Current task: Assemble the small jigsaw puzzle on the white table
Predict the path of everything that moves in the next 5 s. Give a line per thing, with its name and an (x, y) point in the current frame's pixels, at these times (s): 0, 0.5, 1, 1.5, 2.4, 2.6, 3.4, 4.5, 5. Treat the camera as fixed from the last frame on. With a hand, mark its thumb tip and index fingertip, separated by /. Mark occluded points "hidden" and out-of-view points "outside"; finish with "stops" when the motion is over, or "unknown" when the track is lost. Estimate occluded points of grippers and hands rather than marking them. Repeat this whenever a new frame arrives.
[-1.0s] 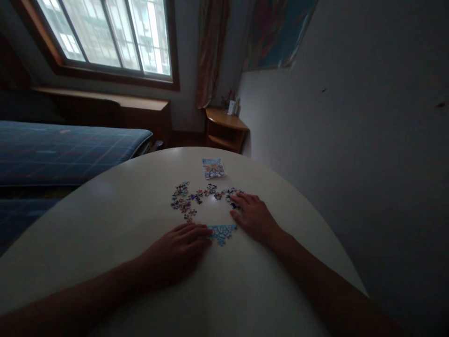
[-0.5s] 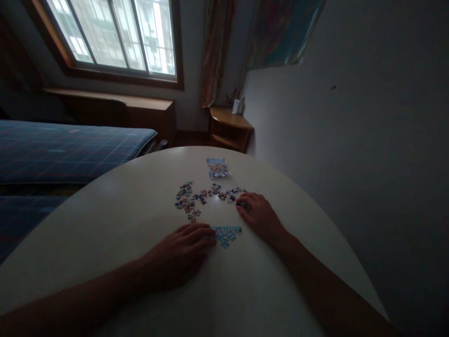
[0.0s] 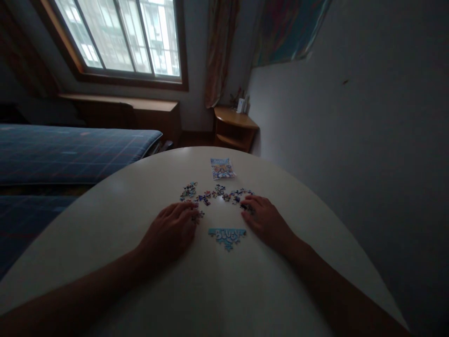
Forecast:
small blue puzzle piece: hidden hidden hidden hidden hidden hidden (217, 261) (207, 263) (217, 250)
left hand: (192, 223)/(199, 215) (192, 216)/(198, 203) (190, 209)/(194, 200) (186, 206)/(190, 207) (173, 231)/(184, 232) (183, 258)/(201, 257) (209, 262)/(212, 262) (200, 261)/(201, 261) (211, 246)/(210, 249)
right hand: (244, 212)/(241, 203) (244, 212)/(241, 204) (244, 212)/(240, 203) (244, 212)/(240, 203) (244, 212)/(240, 203) (244, 212)/(240, 203) (229, 251)/(227, 247) (241, 283)/(240, 278) (238, 262)/(236, 254)

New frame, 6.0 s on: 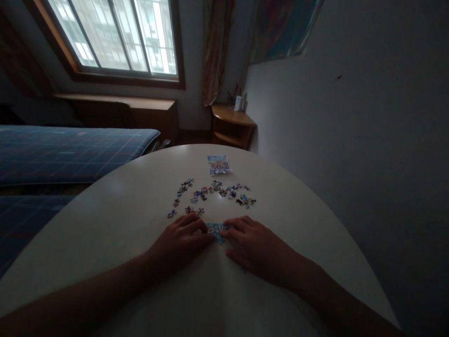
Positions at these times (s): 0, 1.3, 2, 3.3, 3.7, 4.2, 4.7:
left hand: (207, 239)/(214, 239) (208, 254)/(219, 238) (208, 253)/(219, 239) stops
right hand: (229, 253)/(221, 237) (239, 243)/(236, 240) (235, 239)/(233, 242) (243, 249)/(234, 247) (236, 243)/(235, 237) (235, 239)/(232, 240) (232, 239)/(229, 237)

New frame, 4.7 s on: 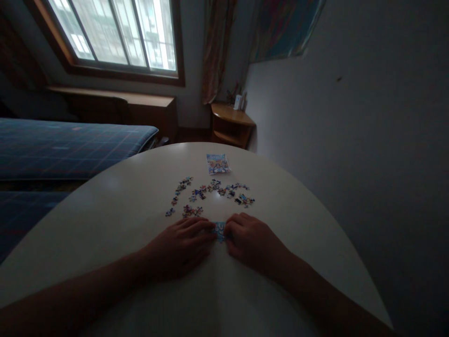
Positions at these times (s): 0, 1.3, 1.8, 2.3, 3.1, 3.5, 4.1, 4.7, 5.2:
left hand: (205, 249)/(218, 239) (204, 249)/(217, 239) (204, 248)/(217, 239) (204, 248)/(218, 238) (202, 246)/(218, 234) (198, 230)/(204, 213) (196, 233)/(206, 218) (199, 233)/(209, 222) (201, 237)/(211, 228)
right hand: (230, 238)/(226, 237) (230, 235)/(233, 237) (231, 233)/(236, 236) (230, 234)/(233, 234) (228, 234)/(233, 233) (248, 204)/(247, 199) (250, 201)/(245, 195) (240, 202)/(238, 185) (233, 206)/(226, 191)

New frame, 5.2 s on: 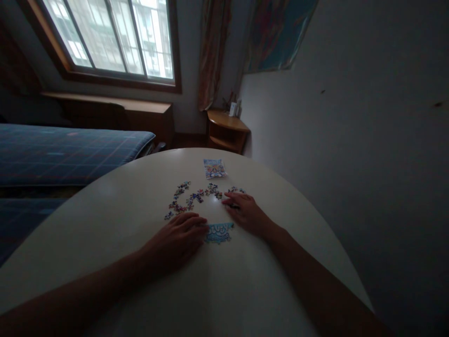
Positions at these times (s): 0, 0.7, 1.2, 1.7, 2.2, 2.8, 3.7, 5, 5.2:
left hand: (199, 239)/(209, 231) (197, 239)/(211, 222) (198, 238)/(208, 223) (200, 240)/(202, 239) (199, 246)/(209, 243) (200, 249)/(209, 244) (199, 240)/(200, 243) (202, 234)/(202, 237) (203, 235)/(203, 237)
right hand: (229, 209)/(223, 195) (222, 235)/(211, 221) (227, 247)/(223, 238) (226, 242)/(224, 233) (223, 241)/(219, 233) (221, 241)/(216, 233) (217, 242)/(212, 233) (214, 244)/(211, 234) (214, 243)/(211, 234)

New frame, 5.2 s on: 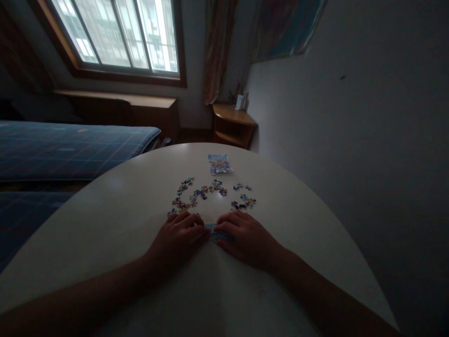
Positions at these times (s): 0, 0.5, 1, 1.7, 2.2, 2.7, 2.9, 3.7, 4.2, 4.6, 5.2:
small blue and pink puzzle piece: hidden hidden hidden hidden hidden hidden (192, 197) (193, 200) (200, 220) (206, 240) (208, 243)
left hand: (207, 233)/(207, 235) (203, 234)/(208, 231) (207, 265)/(223, 249) (201, 233)/(206, 226) (201, 232)/(208, 224) (191, 212)/(195, 203) (187, 210)/(189, 203) (192, 214)/(197, 199) (183, 240)/(194, 242) (202, 241)/(200, 242) (193, 255)/(208, 254)
right hand: (218, 241)/(215, 232) (222, 246)/(213, 231) (245, 209)/(236, 205) (243, 210)/(241, 210) (242, 211)/(237, 210) (241, 212)/(240, 212) (240, 212)/(240, 213) (240, 213)/(241, 211) (240, 213)/(238, 211) (227, 238)/(223, 231) (229, 236)/(227, 231)

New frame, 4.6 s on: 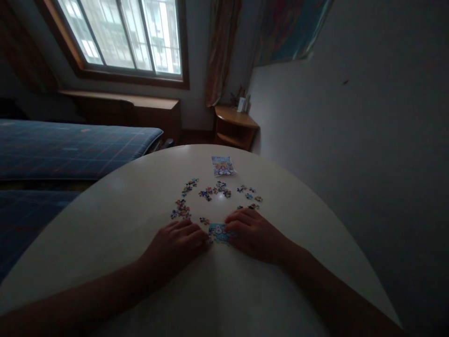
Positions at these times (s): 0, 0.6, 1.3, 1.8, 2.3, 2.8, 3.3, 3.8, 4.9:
small orange patterned puzzle piece: (204, 221) (204, 221) (204, 221) hidden hidden hidden hidden (200, 212) (199, 211)
left hand: (206, 242)/(203, 243) (197, 256)/(212, 255) (202, 245)/(205, 243) (207, 237)/(208, 239) (207, 236)/(210, 237) (209, 238)/(211, 239) (209, 244)/(216, 240) (195, 222)/(202, 218) (202, 243)/(216, 236)
right hand: (230, 239)/(226, 233) (232, 237)/(230, 233) (232, 236)/(230, 233) (230, 237)/(229, 233) (230, 238)/(228, 233) (230, 238)/(228, 234) (238, 241)/(234, 229) (253, 214)/(248, 208) (261, 206)/(259, 206)

